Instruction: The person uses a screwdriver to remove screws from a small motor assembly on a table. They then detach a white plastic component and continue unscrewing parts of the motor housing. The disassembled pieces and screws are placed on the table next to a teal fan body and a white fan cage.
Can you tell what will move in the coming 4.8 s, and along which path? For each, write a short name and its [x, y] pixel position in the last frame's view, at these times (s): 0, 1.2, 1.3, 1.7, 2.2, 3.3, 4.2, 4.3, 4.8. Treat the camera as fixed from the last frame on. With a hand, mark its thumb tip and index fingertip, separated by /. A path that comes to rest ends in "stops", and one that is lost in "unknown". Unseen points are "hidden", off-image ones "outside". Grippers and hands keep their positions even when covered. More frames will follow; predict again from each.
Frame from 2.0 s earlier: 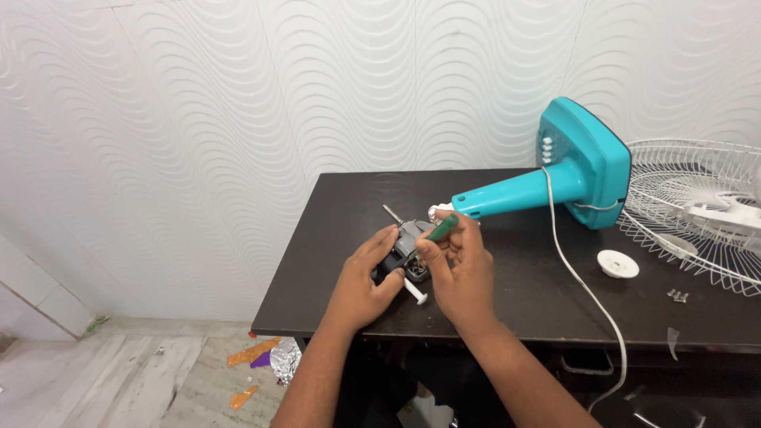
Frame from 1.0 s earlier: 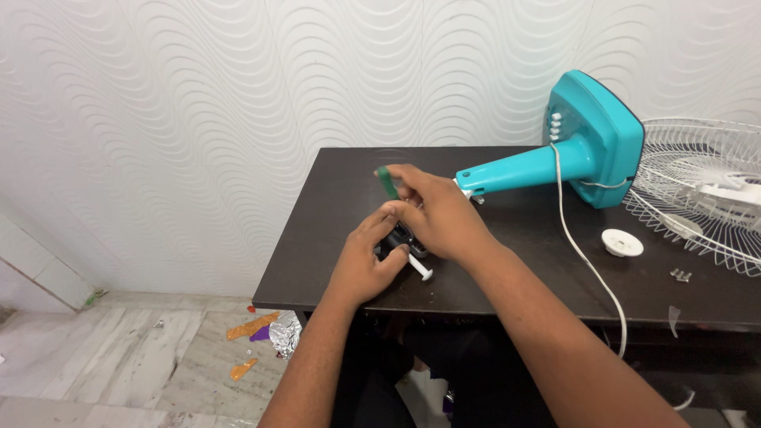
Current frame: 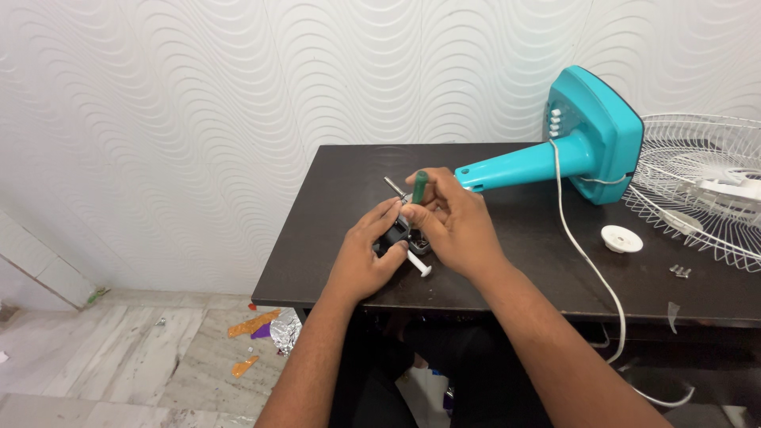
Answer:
green-handled screwdriver: [419, 193] [388, 186] [387, 184] [418, 182] [454, 237] [439, 248] [444, 252] [444, 254] [442, 259]
grey fan motor assembly: [404, 232] [403, 234] [404, 233] [405, 231] [410, 219] stops
left hand: [403, 246]/[400, 205] [403, 246]/[397, 213] [402, 247]/[398, 212] [401, 248]/[398, 205] [388, 233]/[383, 204] [387, 234]/[382, 205] [392, 238]/[386, 206] [392, 238]/[387, 207] [391, 244]/[390, 207]
right hand: [402, 208]/[410, 184] [385, 204]/[387, 175] [386, 203]/[385, 174] [404, 195]/[415, 187] [441, 236]/[442, 226] [431, 250]/[425, 239] [434, 247]/[432, 246] [434, 254]/[431, 248] [438, 264]/[433, 259]

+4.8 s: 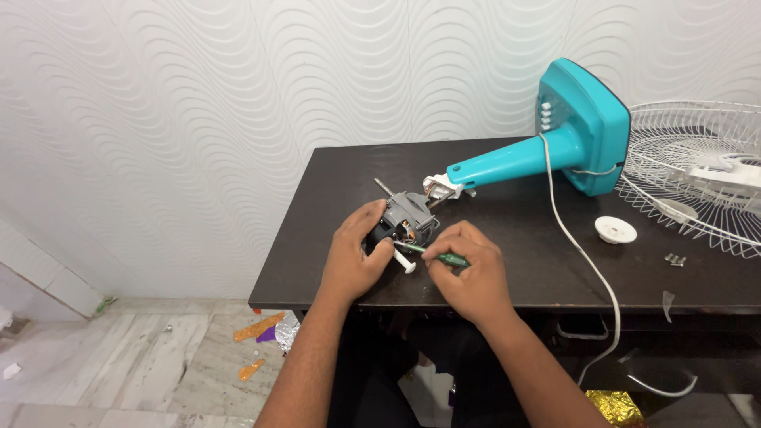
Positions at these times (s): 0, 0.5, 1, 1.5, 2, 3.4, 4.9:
left hand: [385, 242]/[383, 205] [388, 243]/[385, 204] [388, 244]/[387, 204] [379, 239]/[387, 205] [383, 235]/[388, 205] [389, 245]/[387, 204] [411, 247]/[378, 202]
right hand: [431, 260]/[426, 254] [421, 257]/[423, 251] [399, 235]/[406, 230] [398, 233]/[409, 228] [399, 235]/[405, 228] [443, 236]/[446, 236] [420, 236]/[425, 236]

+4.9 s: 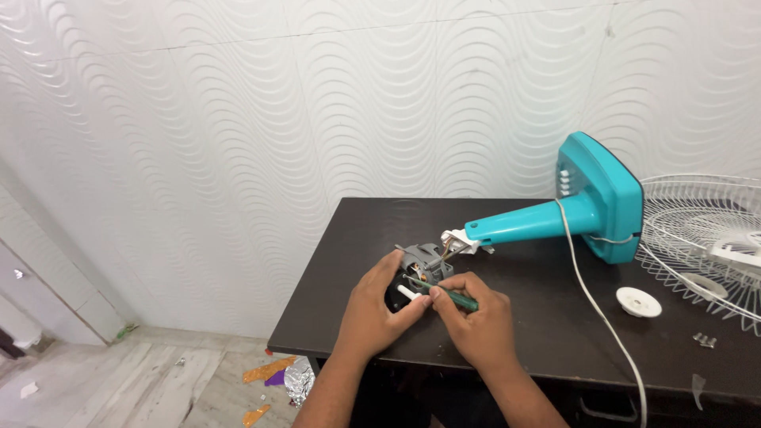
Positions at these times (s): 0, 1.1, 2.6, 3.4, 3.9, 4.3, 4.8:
green-handled screwdriver: [447, 295] [450, 305] [457, 307] [446, 262] [430, 267] [429, 261] [448, 267]
left hand: [425, 300]/[396, 252] [431, 313]/[413, 262] [428, 317]/[402, 276] stops
right hand: [434, 290]/[440, 290] [438, 303]/[441, 288] [445, 305]/[442, 297] [448, 287]/[434, 280] [409, 290]/[415, 284] [411, 289]/[418, 285] [433, 295]/[435, 292]

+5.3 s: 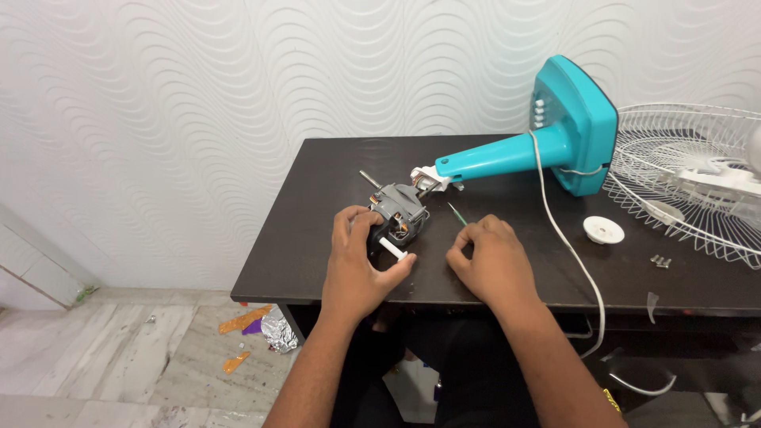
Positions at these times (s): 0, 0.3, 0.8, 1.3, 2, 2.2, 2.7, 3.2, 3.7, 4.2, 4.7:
green-handled screwdriver: [465, 224] [463, 240] [464, 237] [467, 235] stops
small metal screw: hidden [451, 249] hidden hidden hidden [663, 256] [684, 264] [676, 264] hidden hidden hidden
right hand: [453, 251]/[462, 249] [456, 256]/[463, 245] [455, 252]/[459, 248] [457, 251]/[462, 250] [560, 234]/[571, 218] [680, 247]/[681, 237] [690, 264]/[692, 255] [681, 270]/[687, 253] [676, 274]/[675, 263] [679, 275]/[679, 265] [674, 275]/[672, 262]

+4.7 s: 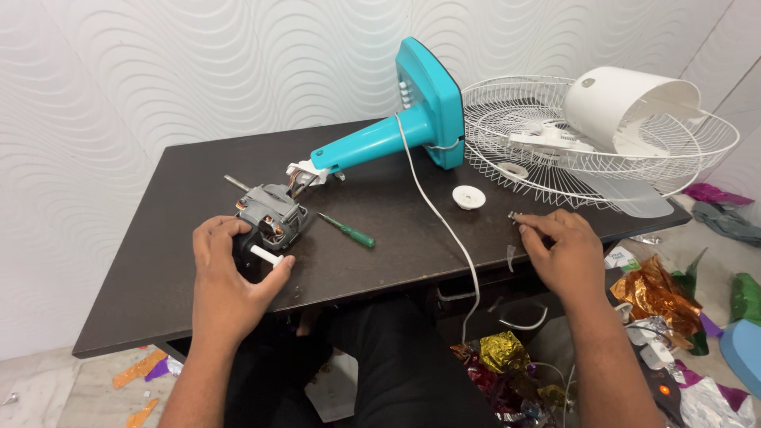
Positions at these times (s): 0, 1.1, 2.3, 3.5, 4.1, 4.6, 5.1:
green-handled screwdriver: [348, 231] [348, 231] [348, 231] [348, 231] [348, 231] [347, 234] [286, 268]
left hand: [287, 263]/[244, 229] [288, 263]/[244, 229] [283, 264]/[240, 230] [289, 261]/[247, 227] [284, 251]/[238, 224] [243, 268]/[234, 220] [241, 250]/[239, 223]
right hand: [523, 228]/[520, 217] [530, 228]/[536, 227] [512, 225]/[516, 219] [515, 236]/[512, 224] [473, 225]/[476, 233] [347, 236]/[356, 232] [293, 263]/[291, 279]

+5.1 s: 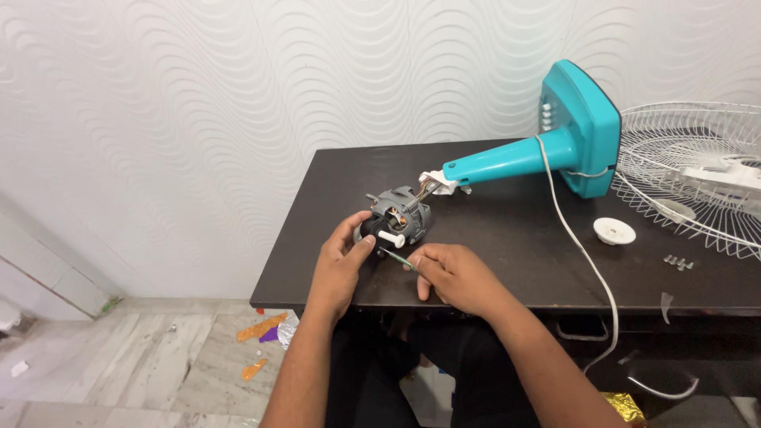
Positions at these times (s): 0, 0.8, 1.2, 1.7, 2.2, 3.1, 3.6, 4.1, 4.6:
green-handled screwdriver: [410, 264] [411, 266] [425, 260] [430, 261] [421, 278] [437, 250] [438, 249] [441, 249] [445, 253]
left hand: [372, 240]/[372, 216] [376, 240]/[373, 216] [380, 242]/[375, 216] [384, 241]/[375, 216] [387, 242]/[379, 216] [389, 242]/[383, 218] stops
right hand: [416, 260]/[410, 275] [417, 264]/[414, 276] [419, 257]/[418, 264] [418, 269]/[414, 260] [413, 281]/[407, 281] [435, 246]/[433, 250] [436, 241]/[433, 248] [439, 241]/[437, 251] [434, 249]/[435, 259]

